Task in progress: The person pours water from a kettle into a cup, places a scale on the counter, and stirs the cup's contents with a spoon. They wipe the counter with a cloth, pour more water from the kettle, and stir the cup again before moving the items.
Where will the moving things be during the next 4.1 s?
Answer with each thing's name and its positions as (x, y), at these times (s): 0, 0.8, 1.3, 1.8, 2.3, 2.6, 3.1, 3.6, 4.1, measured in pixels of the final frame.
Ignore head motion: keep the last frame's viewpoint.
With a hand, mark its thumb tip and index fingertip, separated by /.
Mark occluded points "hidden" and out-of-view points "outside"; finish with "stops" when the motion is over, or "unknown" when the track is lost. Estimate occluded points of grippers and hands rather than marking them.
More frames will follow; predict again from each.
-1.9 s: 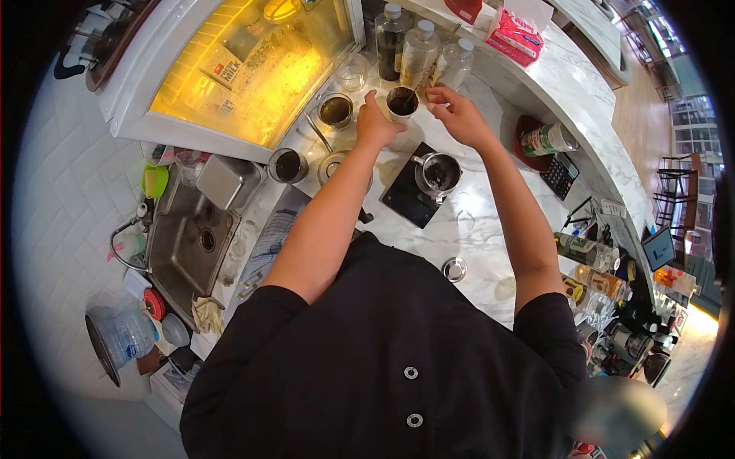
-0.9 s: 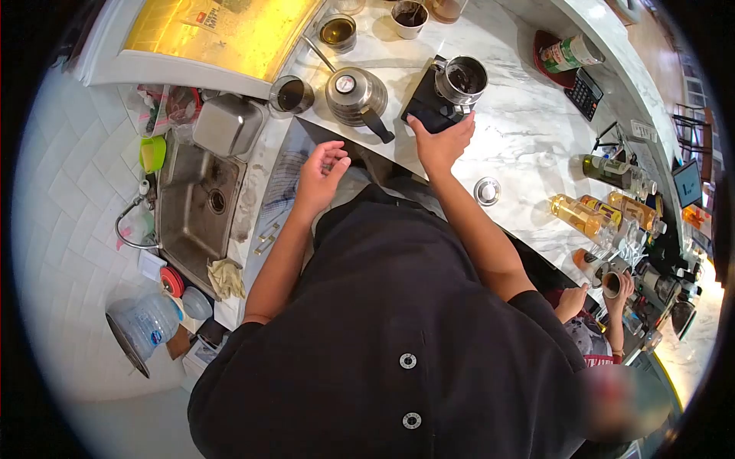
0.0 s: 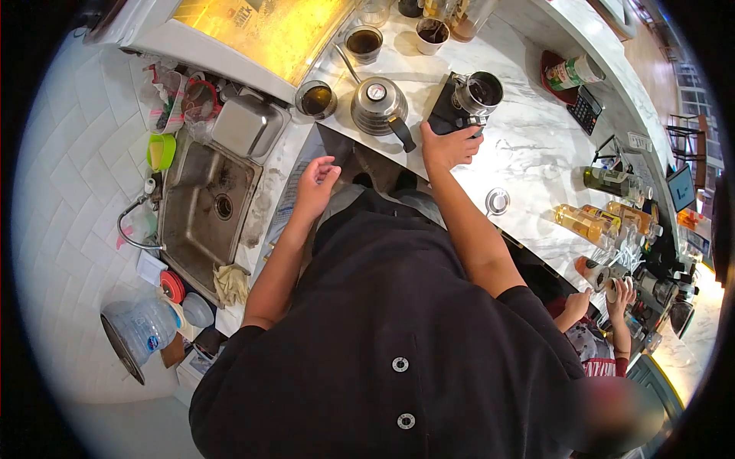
steel gooseneck kettle: (378, 106) (378, 106) (378, 106) (378, 106) (374, 111) (385, 126) (523, 150) (561, 132) (564, 123)
black digital scale: (455, 111) (448, 116) (447, 121) stops
cup with metal coffee filter: (480, 93) (466, 95) stops
left hand: (338, 170)/(333, 160) (356, 167)/(351, 157) (360, 161)/(354, 151) (354, 142)/(347, 131) (343, 151)/(338, 138) (341, 149)/(336, 132) (383, 139)/(379, 120) (422, 109)/(413, 92) (435, 100)/(431, 85)
right hand: (425, 125)/(481, 129) (423, 139)/(478, 128) (423, 146)/(478, 126) (406, 142)/(411, 138) (395, 126)/(403, 147) (421, 143)/(433, 167) (582, 169)/(576, 187) (601, 133)/(606, 155) (592, 116)/(599, 137)

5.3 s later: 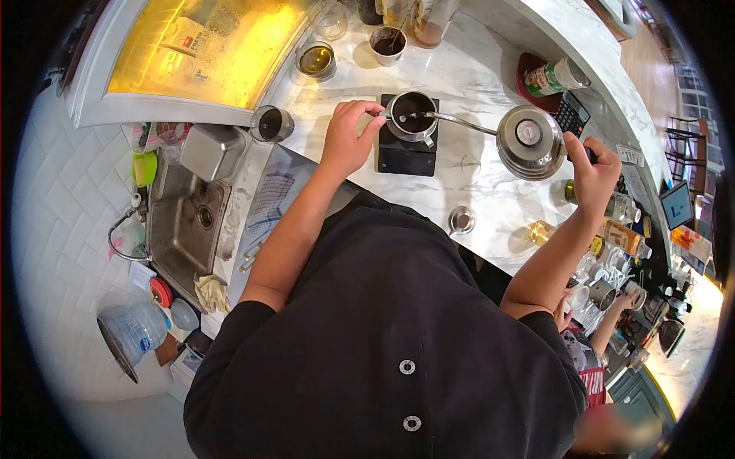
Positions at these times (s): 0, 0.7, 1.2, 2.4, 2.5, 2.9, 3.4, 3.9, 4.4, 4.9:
steel gooseneck kettle: (532, 142) (535, 138) (533, 143) (513, 113) (508, 107) (485, 97) (473, 92) stops
left hand: (383, 121)/(379, 112) (384, 120)/(380, 111) (382, 121)/(379, 112) (371, 134)/(363, 116) (364, 137)/(357, 122) (361, 139)/(354, 127) (365, 140)/(359, 128) (372, 137)/(368, 122) (378, 129)/(377, 118) (369, 128)/(370, 119)
right hand: (567, 134)/(577, 158) (570, 131)/(580, 157) (568, 135)/(578, 157) (562, 121)/(559, 136) (554, 114)/(548, 126) (527, 103)/(522, 120) (512, 95)/(508, 111) (514, 108)/(523, 113) (437, 137)/(441, 132) (422, 136)/(426, 132)

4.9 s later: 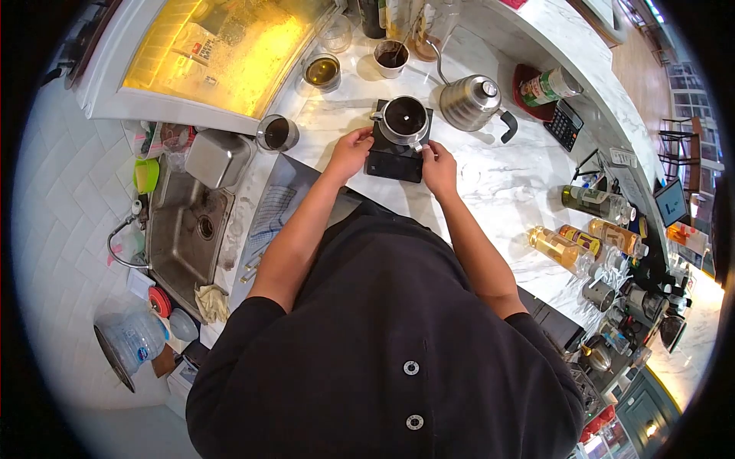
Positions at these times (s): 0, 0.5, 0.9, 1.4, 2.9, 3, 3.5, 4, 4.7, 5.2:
beige cleaning cloth: (211, 303) (211, 303) (211, 303) (211, 303) (211, 303) (211, 303) (198, 313) (211, 300) (220, 255) (226, 246)
left hand: (373, 138)/(373, 130) (368, 142)/(369, 131) (339, 182)/(339, 166) (285, 231)/(288, 213) (175, 291)/(176, 283) (179, 294)/(180, 287) (182, 295)/(183, 288) (181, 298)/(182, 292) (195, 274)/(196, 269) (198, 271)/(197, 265)
right hand: (424, 146)/(427, 142) (422, 144)/(424, 139) (418, 175)/(423, 169) (363, 201)/(364, 200) (220, 303)/(207, 290) (218, 308)/(200, 296) (207, 306)/(193, 304) (216, 297)/(209, 294) (223, 277)/(209, 263) (227, 256)/(219, 242)

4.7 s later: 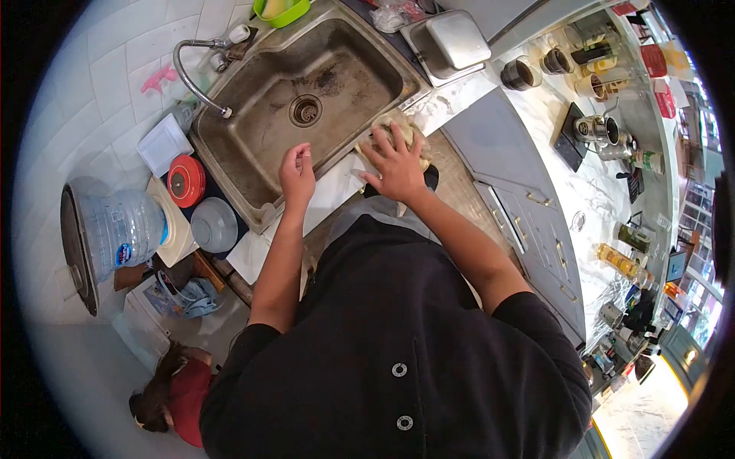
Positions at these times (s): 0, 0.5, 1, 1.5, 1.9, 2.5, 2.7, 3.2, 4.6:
beige cleaning cloth: (394, 140) (406, 135) (440, 110) (379, 152) (387, 151) (464, 117) (455, 118) (355, 176) (418, 137)
left hand: (307, 152)/(308, 146) (311, 150)/(310, 143) (313, 150)/(311, 144) (297, 155)/(298, 149) (287, 169)/(288, 165) (286, 171)/(288, 166) (289, 171)/(291, 166) (277, 172)/(281, 165) (286, 173)/(287, 168)
right hand: (371, 170)/(364, 143) (393, 146)/(394, 126) (436, 110)/(438, 94) (371, 168)/(364, 151) (379, 154)/(377, 139) (466, 118)/(466, 107) (443, 121)/(442, 113) (336, 197)/(332, 189) (405, 139)/(404, 130)

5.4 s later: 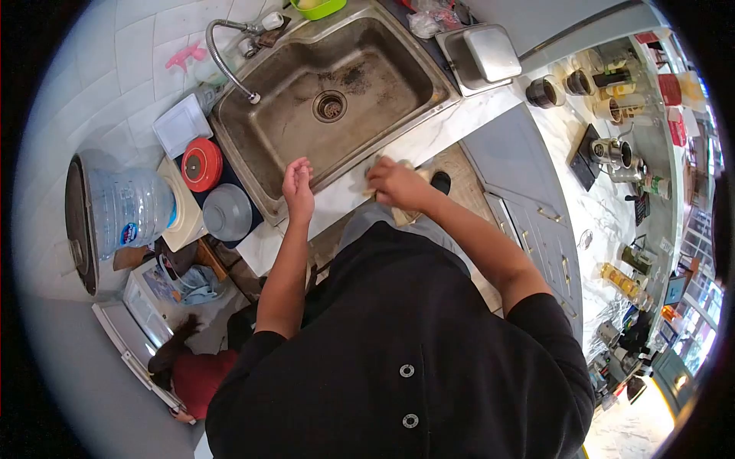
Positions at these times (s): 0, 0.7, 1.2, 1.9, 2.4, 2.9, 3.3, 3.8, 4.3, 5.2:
steel gooseneck kettle: (628, 170) (628, 170) (628, 170) (628, 170) (628, 170) (628, 170) (628, 170) (628, 178) (656, 215) (659, 221)
beige cleaning cloth: (396, 186) (408, 134) (410, 138) (429, 132) stops
left hand: (303, 166)/(306, 159) (305, 166)/(307, 158) (312, 167)/(311, 162) (502, 183)/(503, 171) (583, 171)/(587, 161) (603, 144)/(605, 134) (610, 141)/(611, 129) (614, 147)/(614, 135) (616, 148)/(616, 139) unknown
right hand: (384, 192)/(375, 182) (420, 174)/(400, 166) (436, 167)/(415, 150) (550, 216)/(550, 206) (606, 201)/(605, 196) (624, 198)/(623, 193) (645, 193)/(645, 196) (639, 195)/(628, 198) (664, 234)/(656, 246) (664, 232)/(656, 245)

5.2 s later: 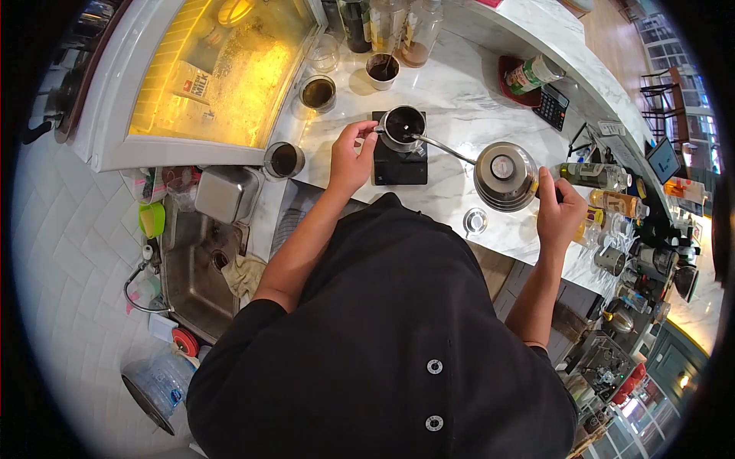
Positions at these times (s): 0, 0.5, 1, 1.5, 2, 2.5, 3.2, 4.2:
steel gooseneck kettle: (506, 176) (514, 174) (506, 173) (510, 181) (509, 176) (504, 177) (494, 176) (482, 124)
right hand: (543, 170)/(546, 195) (554, 169)/(553, 197) (546, 168)/(546, 196) (548, 175)/(548, 200) (548, 172)/(546, 196) (542, 171)/(540, 197) (540, 175)/(535, 202) (523, 139)/(513, 157)

